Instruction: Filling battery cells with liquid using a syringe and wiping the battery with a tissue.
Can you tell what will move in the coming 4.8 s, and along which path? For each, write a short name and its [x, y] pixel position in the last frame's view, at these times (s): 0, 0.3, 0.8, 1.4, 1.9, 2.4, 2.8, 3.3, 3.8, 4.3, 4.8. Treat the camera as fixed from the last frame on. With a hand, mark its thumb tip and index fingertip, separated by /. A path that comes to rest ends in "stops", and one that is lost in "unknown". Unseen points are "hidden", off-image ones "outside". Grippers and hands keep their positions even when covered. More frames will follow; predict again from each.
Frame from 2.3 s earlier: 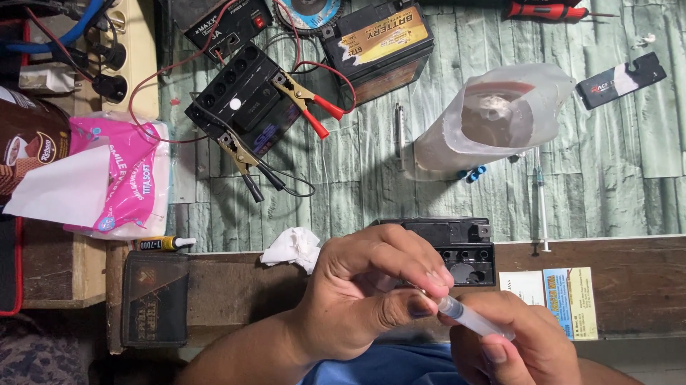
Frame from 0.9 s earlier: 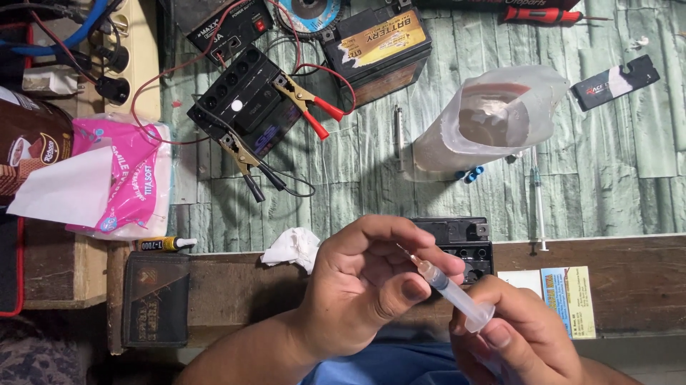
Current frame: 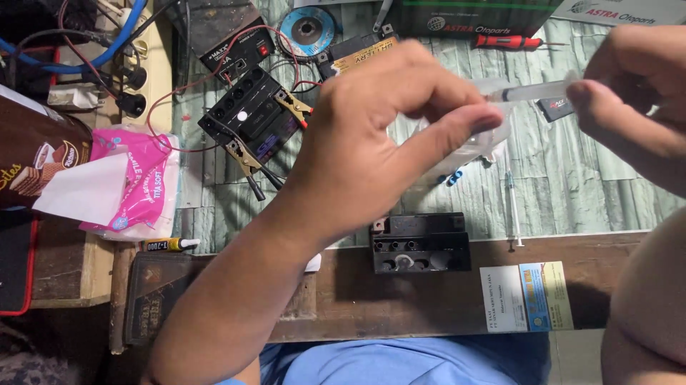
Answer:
large clear plastic syringe: [531, 92] [498, 99] [495, 59] [493, 74] [495, 76] [494, 78] [495, 79] [495, 79] [496, 77] [495, 68] [495, 49]
left hand: [491, 127]/[484, 120] [507, 105]/[499, 76] [493, 88]/[493, 65] [501, 89]/[493, 75] [505, 90]/[498, 82] [505, 92]/[496, 86] [506, 93]/[499, 85] [507, 95]/[499, 83] [506, 91]/[496, 80] [509, 84]/[500, 70] [502, 64]/[495, 47]
right hand: [566, 89]/[599, 120] [512, 87]/[563, 112] [482, 51]/[495, 40] [496, 50]/[513, 39] [542, 29]/[567, 12] [535, 34]/[564, 19] [535, 35]/[567, 17] [536, 38]/[569, 25] [505, 59]/[526, 32] [502, 53]/[514, 47] [512, 59]/[518, 19]

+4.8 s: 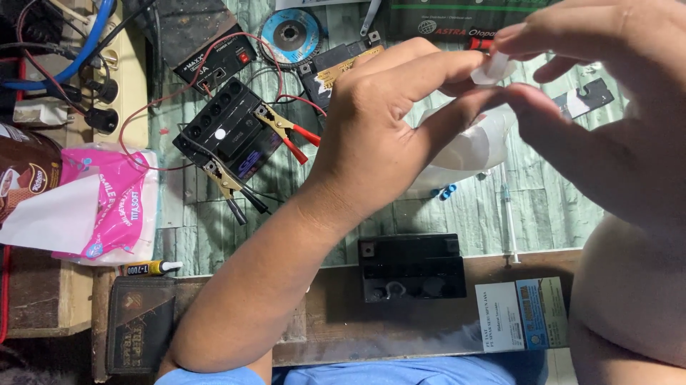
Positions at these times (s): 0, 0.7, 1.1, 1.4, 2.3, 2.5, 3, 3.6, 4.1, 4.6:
large clear plastic syringe: [489, 75] [496, 88] [506, 104] [513, 103] [515, 101] [514, 96] [522, 105] [566, 84] [528, 271] [540, 316]
left hand: [496, 97]/[489, 75] [504, 115]/[500, 85] [508, 121]/[511, 104] [517, 126]/[515, 98] [516, 129]/[520, 100] [519, 129]/[513, 96] [523, 136]/[513, 118] [527, 155]/[465, 162] [550, 302]/[551, 328] [572, 354]/[565, 368]
right hand: [507, 82]/[514, 39] [512, 72]/[523, 61] [599, 43]/[601, 27] [572, 59]/[602, 15] [608, 50]/[607, 25] [541, 78]/[552, 50] [577, 66]/[567, 67] [619, 135]/[643, 122] [503, 342]/[512, 324] outside/[517, 376]

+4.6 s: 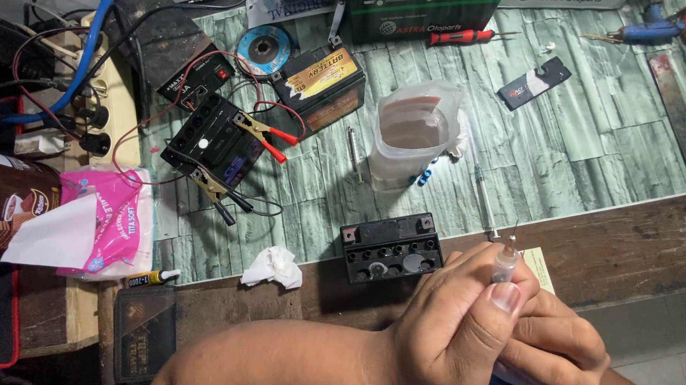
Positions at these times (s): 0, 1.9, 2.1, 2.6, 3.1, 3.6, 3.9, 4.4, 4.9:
large clear plastic syringe: [503, 272] [480, 235] [480, 237] [472, 233] [468, 222] [462, 243] [460, 240] [459, 234] [448, 212]
left hand: [511, 286]/[518, 307] [466, 269]/[475, 256] [487, 246]/[495, 286] [478, 248]/[489, 284] [479, 235]/[488, 259] [465, 253]/[479, 277] [462, 252]/[479, 276] [464, 245]/[481, 269] [453, 217]/[473, 251]
right hand: [490, 360]/[495, 335] [481, 321]/[494, 322] [478, 321]/[490, 312] [481, 324]/[474, 303] [472, 320]/[468, 306] [493, 342]/[465, 310] [491, 340]/[463, 309] [493, 339]/[465, 305] [463, 316]/[464, 299]

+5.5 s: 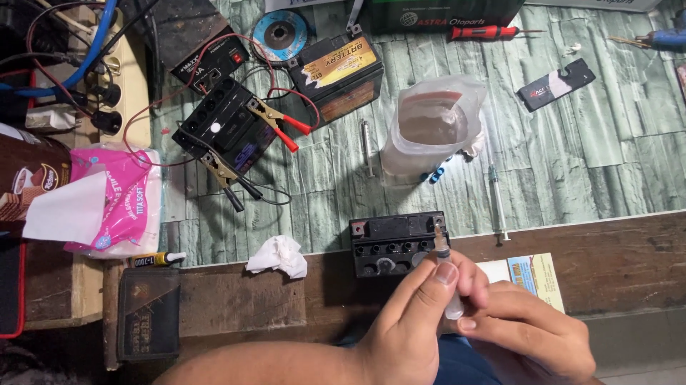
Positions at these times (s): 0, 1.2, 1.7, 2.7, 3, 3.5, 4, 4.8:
large clear plastic syringe: [448, 280] [457, 306] [453, 292] [439, 288] [439, 291] [452, 287] [465, 268] [459, 267]
left hand: [447, 267]/[471, 294] [441, 288]/[504, 290] [454, 303]/[495, 296] [445, 298]/[480, 310] [443, 301]/[485, 311] [446, 333]/[474, 279] [438, 341]/[449, 266] [421, 301]/[412, 298]
right hand: [464, 339]/[463, 322] [463, 377]/[485, 327] [451, 376]/[435, 344] [441, 371]/[433, 346] [447, 365]/[442, 344] [463, 348]/[463, 321] [463, 329]/[472, 305] [436, 294]/[426, 260]

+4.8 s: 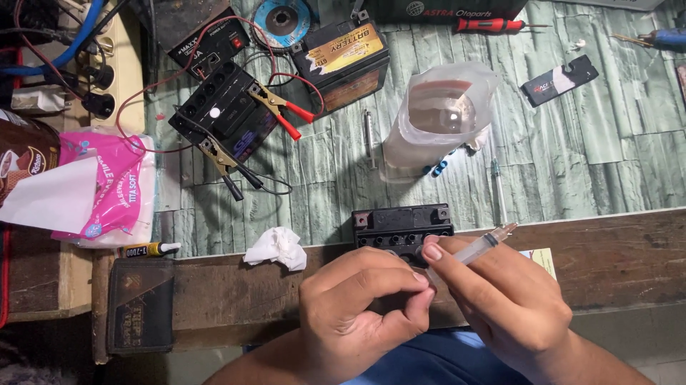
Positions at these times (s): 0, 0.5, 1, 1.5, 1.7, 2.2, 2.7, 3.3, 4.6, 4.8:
large clear plastic syringe: [467, 255] [438, 262] [460, 235] [458, 246] [448, 258] [457, 279] [469, 287] [498, 272] [520, 252] [473, 277]
left hand: [430, 289]/[420, 285] [424, 310]/[409, 307] [418, 320]/[401, 320] [427, 310]/[413, 302] [425, 307]/[413, 303] [435, 315]/[415, 309] [432, 331]/[434, 312] [446, 326]/[452, 315] [440, 315]/[443, 304] [432, 316]/[445, 290]
right hand: [443, 283]/[433, 248] [426, 290]/[416, 265] [443, 262]/[436, 240] [433, 275]/[434, 249] [438, 284]/[425, 256] [472, 287]/[438, 268] [475, 295]/[450, 321] [525, 259]/[490, 294] [535, 248]/[499, 279] [491, 269]/[466, 297]

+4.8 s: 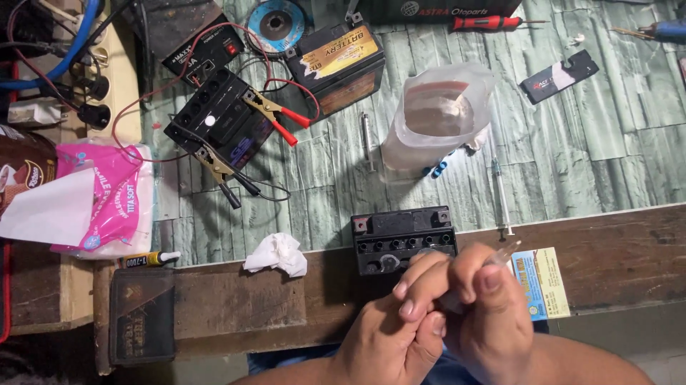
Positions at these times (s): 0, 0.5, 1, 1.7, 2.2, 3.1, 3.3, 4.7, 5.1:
large clear plastic syringe: [477, 278] [508, 263] [446, 290] [451, 272] [469, 270] [423, 281] [411, 294] [417, 320] [417, 315]
crumpled white tissue: [479, 138] [479, 138] [479, 138] [479, 138] [479, 138] [479, 138] [479, 138] [502, 321] [497, 309]
left hand: [436, 318]/[449, 291] [448, 329]/[438, 319] [447, 349]/[432, 280] [421, 316]/[439, 294] [435, 330]/[441, 289] [400, 310]/[399, 281] [383, 311]/[382, 289] [388, 329]/[390, 314] [393, 329]/[390, 310]
right hand: [496, 271]/[470, 299] [525, 257]/[497, 294] [453, 263]/[437, 329] [449, 269]/[431, 310] [470, 279]/[451, 305] [509, 283]/[467, 301] [543, 134]/[531, 106] [517, 335]/[465, 302] [510, 331]/[477, 303]

